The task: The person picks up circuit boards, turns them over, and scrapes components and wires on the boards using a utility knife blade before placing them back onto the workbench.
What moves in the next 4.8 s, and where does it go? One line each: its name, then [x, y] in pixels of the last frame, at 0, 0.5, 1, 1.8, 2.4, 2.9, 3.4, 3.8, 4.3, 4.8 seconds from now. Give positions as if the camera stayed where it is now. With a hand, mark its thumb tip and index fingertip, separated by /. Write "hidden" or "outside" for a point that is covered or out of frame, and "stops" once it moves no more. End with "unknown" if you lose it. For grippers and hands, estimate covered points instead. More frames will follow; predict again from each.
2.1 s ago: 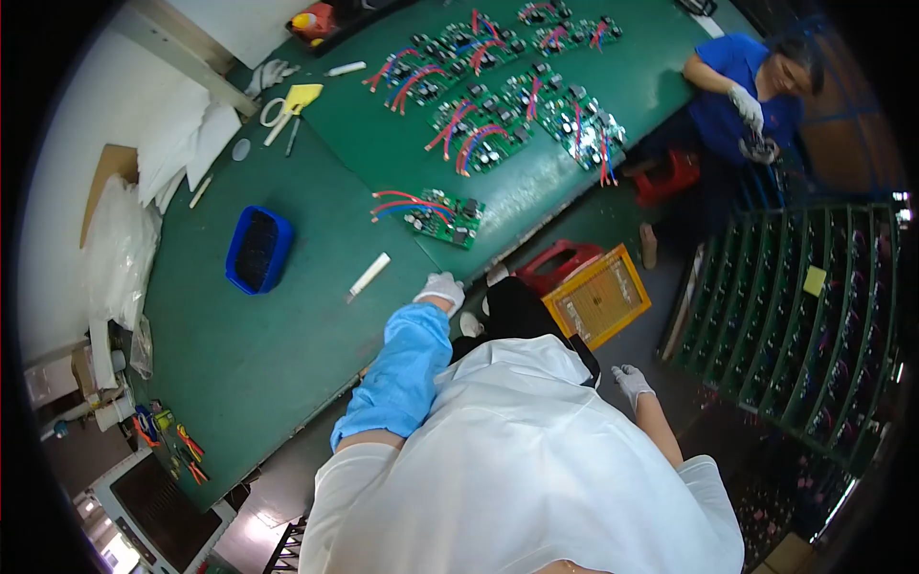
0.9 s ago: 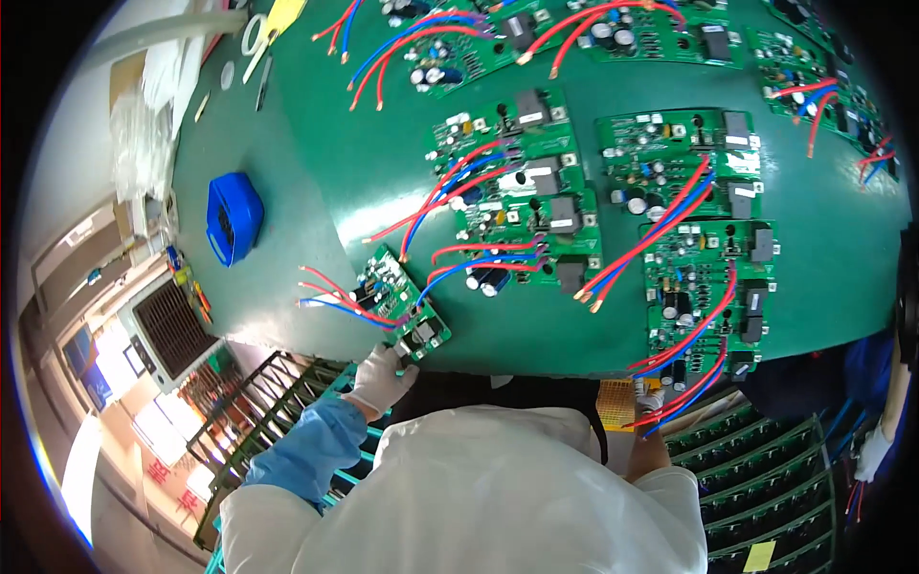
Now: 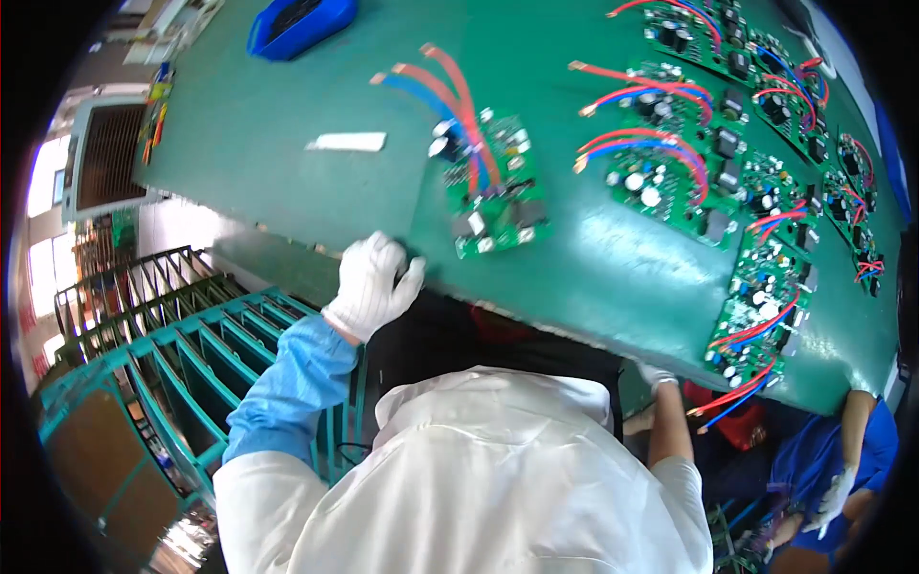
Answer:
green circuit board with red and blue wires: [492, 187] [492, 187] [492, 187] [488, 183] [503, 309] [472, 319] [479, 315] [474, 310] [468, 273] [494, 255]
utility knife blade with white taped handle: [349, 142] [349, 142] [351, 158] [660, 302] [609, 304] [591, 323] [598, 323] [576, 325] [591, 304] [546, 296]
left hand: [420, 262]/[398, 267] [334, 174]/[336, 154] [338, 162]/[341, 156] [468, 235]/[461, 200] [457, 365]/[461, 338] [388, 370]/[410, 333] [397, 366]/[398, 314] [423, 353]/[452, 291] [437, 301]/[446, 254] [473, 265]/[484, 230]
right hand: [636, 351]/[645, 339] [599, 363]/[604, 357] [552, 358]/[553, 344] [645, 313]/[611, 286] [580, 314]/[544, 281] [549, 334]/[524, 296] [557, 332]/[533, 292] [539, 336]/[511, 296] [589, 334]/[607, 309] [581, 321]/[579, 316]

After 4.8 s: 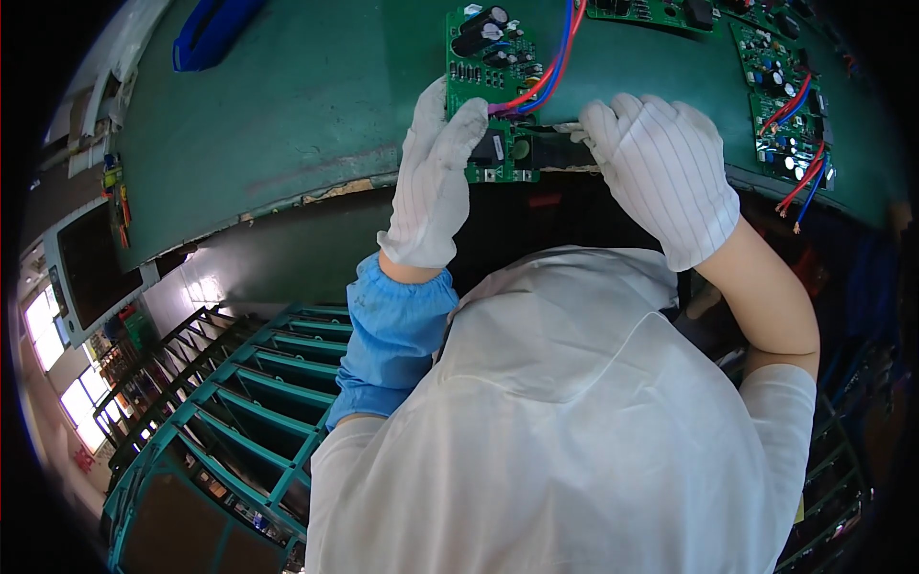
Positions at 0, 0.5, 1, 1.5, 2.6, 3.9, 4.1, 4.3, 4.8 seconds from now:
green circuit board with red and blue wires: [492, 93] [494, 95] [480, 101] [484, 98] [491, 138] [524, 141] [523, 143] [523, 145] [516, 139]
utility knife blade with white taped handle: [570, 129] [554, 124] [542, 132] [556, 128] [647, 145] [658, 152] [658, 156] [663, 158] [666, 156]
left hand: [473, 104]/[472, 79] [478, 116]/[467, 79] [474, 133]/[462, 95] [459, 115]/[453, 78] [381, 172]/[434, 111] [500, 213]/[477, 124] [507, 207]/[479, 132] [484, 204]/[471, 135] [466, 201]/[467, 135]
right hand: [620, 140]/[616, 132] [598, 132]/[603, 135] [584, 135]/[590, 136] [589, 131]/[603, 130] [587, 146]/[561, 155] [601, 168]/[583, 140] [601, 175]/[575, 145] [605, 170]/[580, 143] [603, 166]/[582, 149]

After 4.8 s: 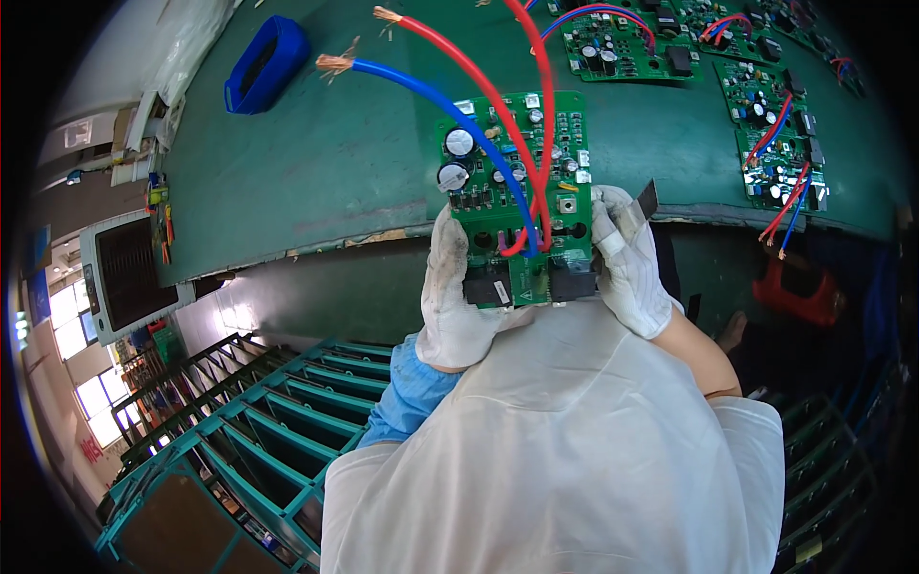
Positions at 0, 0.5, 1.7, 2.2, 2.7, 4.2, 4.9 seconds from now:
green circuit board with red and blue wires: [518, 198] [523, 197] [518, 210] [531, 233] [522, 210] [510, 229] [525, 224]
utility knife blade with white taped handle: [643, 204] [645, 211] [637, 233] [681, 196] hidden hidden hidden
left hand: [475, 249]/[478, 196] [490, 257]/[463, 202] [507, 274]/[472, 210] [468, 239]/[503, 190] [446, 239]/[452, 209] [347, 256]/[458, 179] [373, 234]/[477, 186]
right hand: [587, 217]/[574, 203] [585, 226]/[578, 209] [579, 240]/[577, 212] [624, 168]/[592, 163] [593, 231]/[599, 191] [638, 227]/[605, 190] [656, 222]/[606, 201]

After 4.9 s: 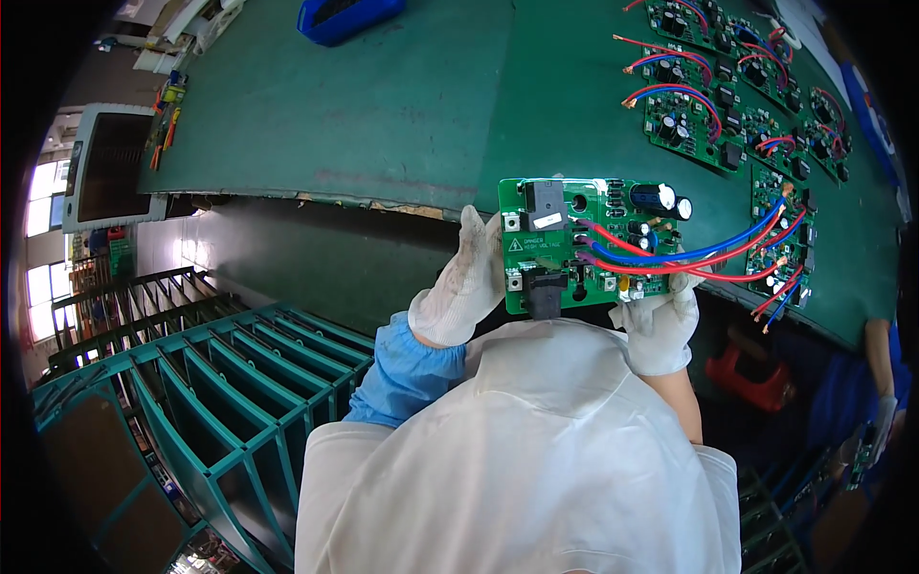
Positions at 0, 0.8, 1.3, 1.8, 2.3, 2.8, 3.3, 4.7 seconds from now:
green circuit board with red and blue wires: [586, 244] [596, 245] [602, 248] [607, 267] [578, 263] [578, 266] [576, 259] [578, 253]
utility knife blade with white taped handle: hidden [703, 278] [711, 273] [716, 260] [717, 283] [714, 272] [710, 269] [695, 254]
left hand: [462, 200]/[553, 196] [541, 241]/[573, 172] [537, 249]/[588, 174] [541, 262]/[586, 207] [516, 259]/[529, 223] [489, 213]/[557, 216] [456, 207]/[513, 194] [467, 199]/[538, 198]
right hand: [685, 277]/[645, 248] [690, 277]/[668, 241] [693, 275]/[662, 249] [718, 262]/[668, 255] [682, 258]/[670, 240] [665, 266]/[663, 242] [657, 270]/[654, 241] [674, 244]/[648, 234]

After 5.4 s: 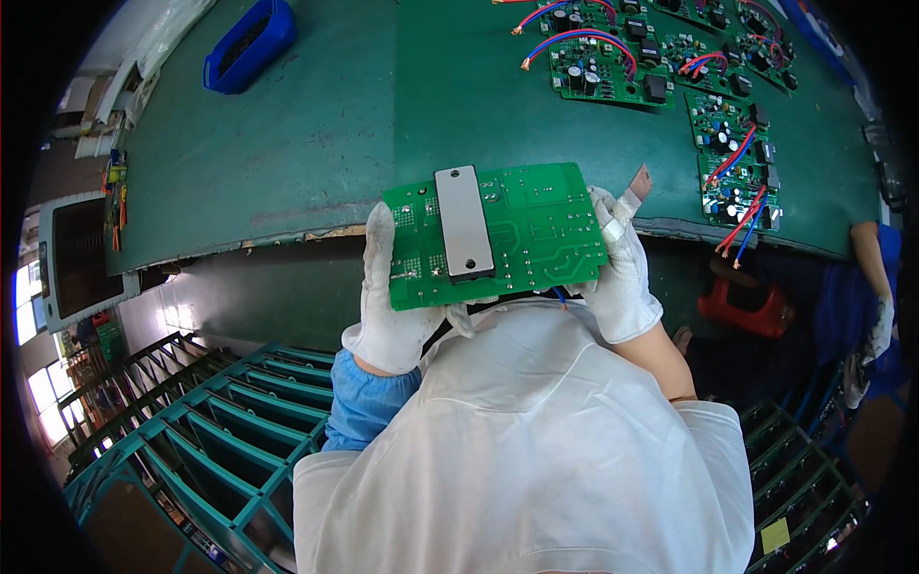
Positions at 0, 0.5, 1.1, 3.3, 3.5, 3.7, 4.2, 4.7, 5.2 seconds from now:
green circuit board with red and blue wires: [494, 235] [500, 235] [508, 229] [507, 258] [523, 270] [525, 273] [545, 298] [546, 317] [535, 298]
utility knife blade with white taped handle: [630, 199] [631, 199] [633, 198] hidden [562, 233] [524, 224] [502, 220] [459, 187] [495, 225]
left hand: [366, 204]/[448, 193] [368, 207]/[455, 200] [388, 194]/[474, 199] [465, 273]/[494, 237] [478, 294]/[501, 259] [469, 290]/[503, 264] [499, 327]/[512, 286] [506, 306]/[545, 290] [483, 321]/[514, 283]
right hand: [601, 198]/[573, 191] [600, 204]/[578, 193] [606, 201]/[583, 193] [630, 188]/[621, 164] [560, 245]/[576, 206] [545, 223]/[548, 189] [513, 214]/[507, 196] [495, 191]/[467, 170] [515, 220]/[498, 190]

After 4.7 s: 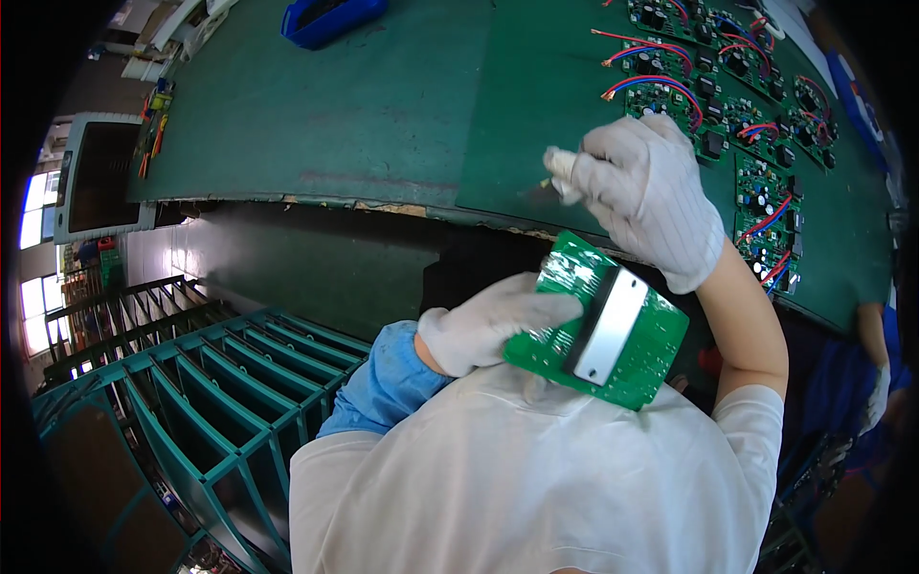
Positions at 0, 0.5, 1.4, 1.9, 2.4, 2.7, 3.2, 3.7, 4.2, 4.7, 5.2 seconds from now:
green circuit board with red and blue wires: [599, 323] [590, 304] [606, 307] [608, 305] [596, 297] [590, 254] [680, 293] [664, 240] [846, 282] [827, 274] [846, 271]
utility knife blade with white taped handle: [547, 188] [578, 229] [588, 176] [615, 226] [653, 155] [757, 309] hidden hidden hidden hidden [776, 279]
left hand: [568, 305]/[598, 299] [540, 316]/[570, 289] [569, 288]/[598, 275] [556, 324]/[593, 297] [548, 284]/[586, 274] [511, 257]/[549, 224] [566, 286]/[594, 246] [538, 236]/[592, 267] [561, 204]/[591, 221] [558, 190]/[584, 202] [580, 192]/[597, 204]
right hand: [577, 200]/[559, 175] [597, 229]/[587, 200] [603, 193]/[586, 162] [590, 239]/[573, 197] [641, 169]/[656, 176] [723, 335]/[731, 346] [689, 282]/[666, 261] [663, 282]/[659, 273] [859, 278]/[858, 284] [842, 270]/[843, 276] [776, 270]/[786, 247]

